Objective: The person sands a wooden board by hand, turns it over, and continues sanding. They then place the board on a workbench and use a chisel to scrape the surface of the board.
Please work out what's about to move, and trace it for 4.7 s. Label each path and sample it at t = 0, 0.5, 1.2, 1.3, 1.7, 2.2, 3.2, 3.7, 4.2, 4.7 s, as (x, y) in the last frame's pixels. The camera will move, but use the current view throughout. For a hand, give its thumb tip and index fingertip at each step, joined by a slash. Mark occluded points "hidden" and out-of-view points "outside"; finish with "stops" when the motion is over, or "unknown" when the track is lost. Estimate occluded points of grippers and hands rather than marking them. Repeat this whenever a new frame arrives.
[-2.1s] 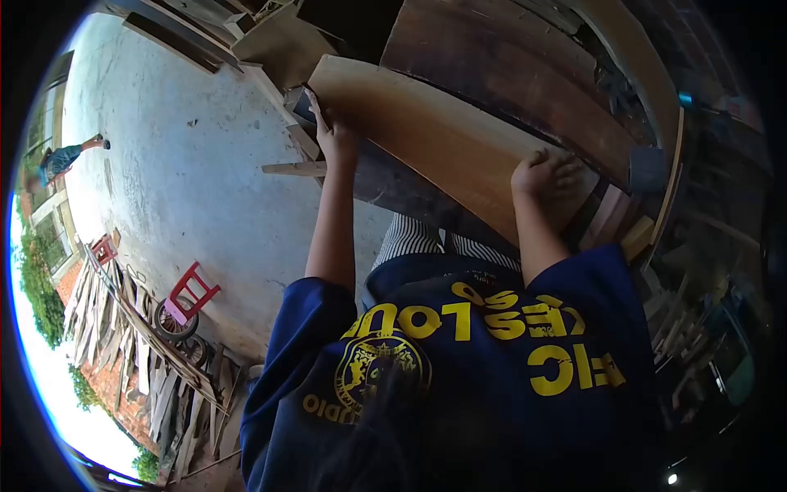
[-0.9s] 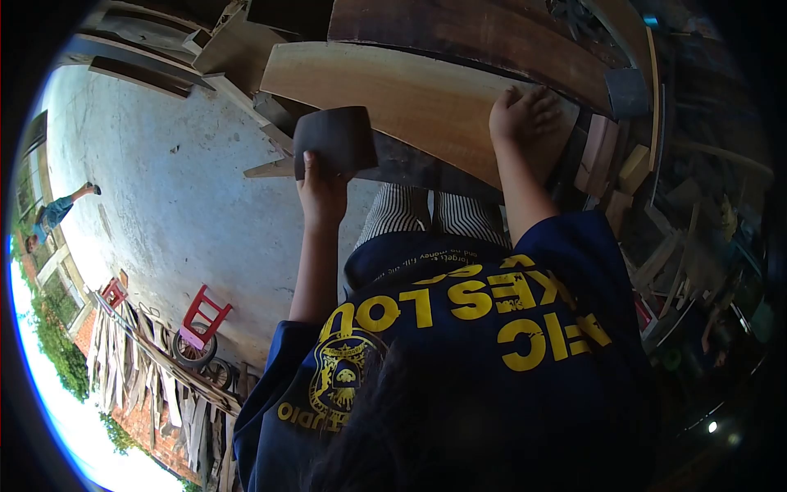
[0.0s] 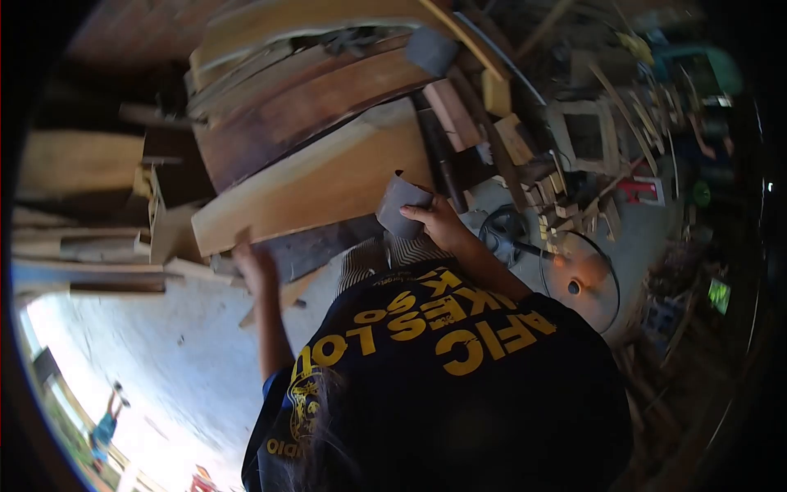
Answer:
tapered light wooden board: (322, 182) (316, 174) (319, 178) (320, 188) (314, 213) (313, 238) (328, 249) (318, 215) (334, 237) (294, 299)
dark sandpaper sheet: (403, 207) (475, 244) (492, 253) (495, 266) (491, 289) (496, 288) (494, 241) (259, 341) (263, 408) (321, 337)
left hand: (261, 246)/(247, 228) (216, 257)/(206, 231) (226, 279)/(215, 251) (229, 302)/(219, 271) (224, 357)/(211, 334) (236, 378)/(217, 378) (316, 451)/(283, 442) (270, 425)/(257, 421) (293, 408)/(261, 420) (274, 443)/(243, 444)
right hand: (404, 209)/(399, 193) (471, 247)/(476, 228) (484, 265)/(490, 241) (487, 279)/(494, 256) (483, 297)/(492, 278) (488, 299)/(495, 280) (493, 250)/(501, 229) (308, 351)/(281, 360) (310, 413)/(282, 424) (333, 368)/(314, 359)

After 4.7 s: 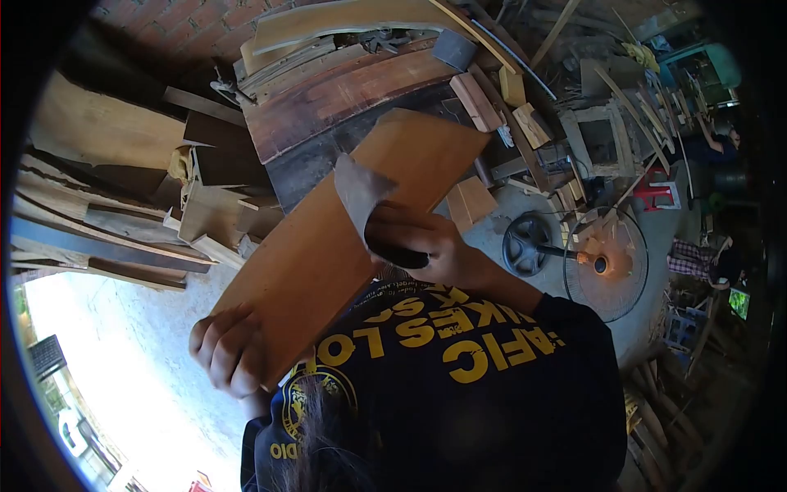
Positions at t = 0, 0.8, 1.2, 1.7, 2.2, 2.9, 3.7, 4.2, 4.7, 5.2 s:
tapered light wooden board: (332, 240) (414, 192) (531, 132) hidden hidden (601, 67) outside outside outside (594, 50)
dark sandpaper sheet: (371, 209) (378, 287) (520, 114) (618, 9) (654, 25) (662, 48) (635, 50) (604, 20) (609, 8) (516, 110)
left hand: (293, 344)/(254, 341) (354, 425)/(300, 331) (565, 261)/(439, 92) (669, 11)/outside unknown
right hand: (376, 259)/(362, 224) (423, 342)/(404, 239) (508, 272)/(536, 118) (591, 82)/(625, 10) (667, 158)/outside (680, 68)/outside (620, 138)/outside (566, 23)/outside (587, 33)/outside (497, 115)/(511, 67)

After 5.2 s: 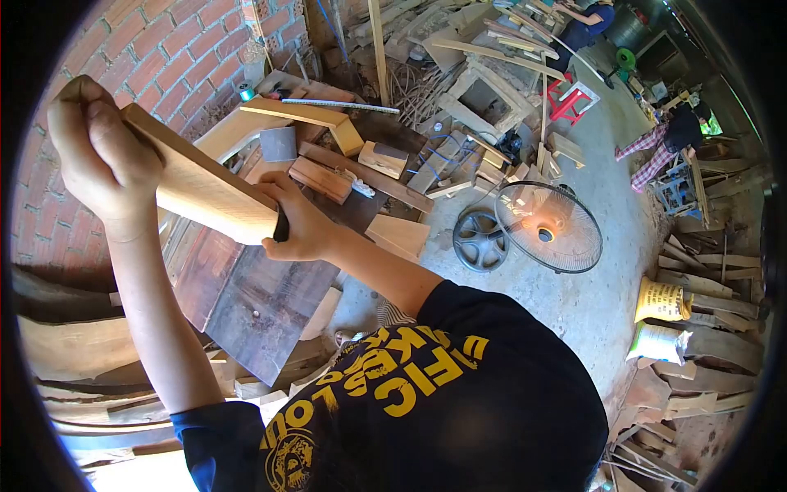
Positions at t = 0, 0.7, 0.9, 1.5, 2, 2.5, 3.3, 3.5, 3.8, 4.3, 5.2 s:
tapered light wooden board: (209, 187) (204, 230) (198, 211) (223, 169) (182, 152) (218, 201) (228, 251) (234, 264) (222, 279) (228, 271) (215, 206)
dark sandpaper sheet: (280, 225) (204, 156) (303, 222) (302, 223) (196, 169) (321, 250) (326, 246) (324, 248) (325, 252) (328, 247) (260, 198)
left hand: (92, 108)/(105, 94) (92, 98)/(101, 82) (102, 96)/(118, 73) (109, 64)/(121, 46) (145, 60)/(138, 74) (95, 114)/(89, 108) (67, 250)/(74, 234) (88, 284)/(76, 269) (73, 356)/(66, 318) (78, 324)/(70, 304) (105, 101)/(105, 133)
right hand: (265, 248)/(252, 191) (180, 193)/(161, 131) (291, 238)/(280, 204) (294, 239)/(275, 193) (184, 208)/(177, 127) (317, 260)/(306, 226) (326, 253)/(316, 228) (323, 255)/(313, 238) (323, 259)/(314, 243) (322, 253)/(314, 235) (239, 219)/(250, 185)

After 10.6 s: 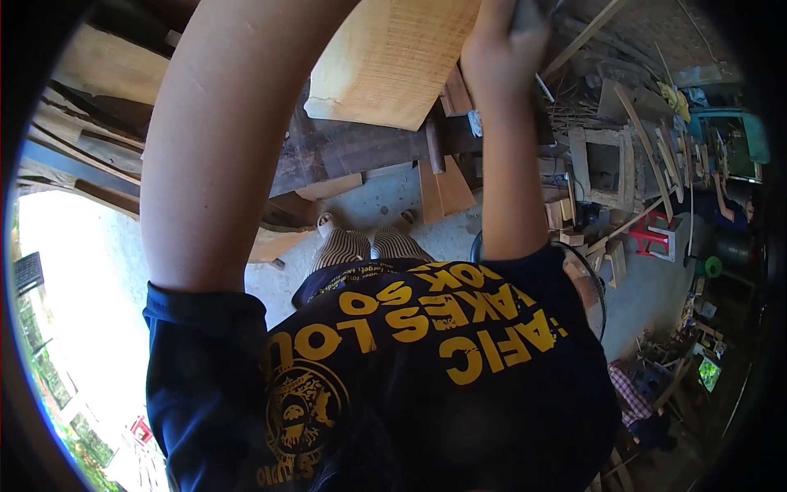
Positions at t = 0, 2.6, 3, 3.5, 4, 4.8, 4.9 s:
tapered light wooden board: hidden (403, 59) (413, 63) (458, 37) (446, 44) (244, 244) (243, 255)
dark sandpaper sheet: hidden hidden (448, 98) (461, 61) (447, 93) (417, 172) (408, 165)

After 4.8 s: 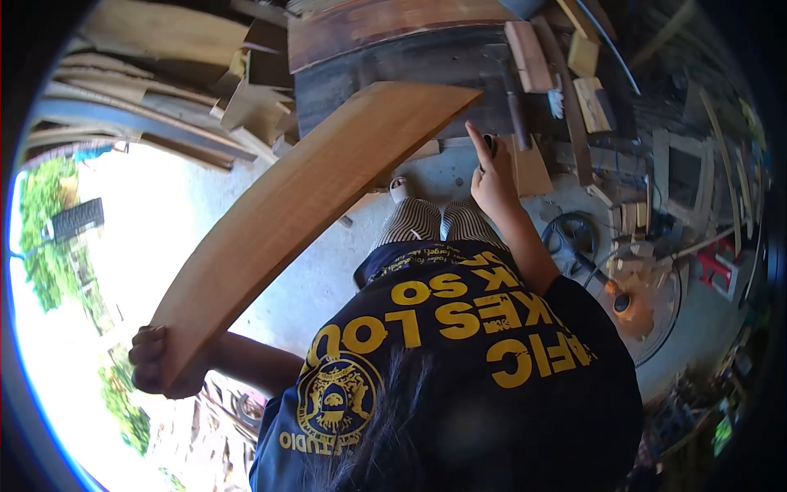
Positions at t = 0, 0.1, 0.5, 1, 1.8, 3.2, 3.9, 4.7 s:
tapered light wooden board: (295, 203) (294, 213) (299, 220) (285, 196) (242, 188) (304, 128) (314, 134) (316, 136)
dark sandpaper sheet: (488, 148) (478, 139) (417, 143) (361, 142) (429, 118) (331, 124) (365, 121) (408, 151)
left hand: (164, 388)/(158, 364) (171, 381)/(168, 362) (205, 375)/(208, 358) (211, 337)/(214, 323) (176, 299)/(185, 284) (188, 219)/(193, 218) (193, 219)/(193, 215) (190, 225)/(188, 221)
right hand: (479, 168)/(471, 126) (469, 161)/(452, 119) (418, 142)/(378, 97) (365, 144)/(323, 120) (426, 120)/(405, 99) (338, 126)/(310, 87) (363, 128)/(356, 88) (406, 125)/(415, 123)

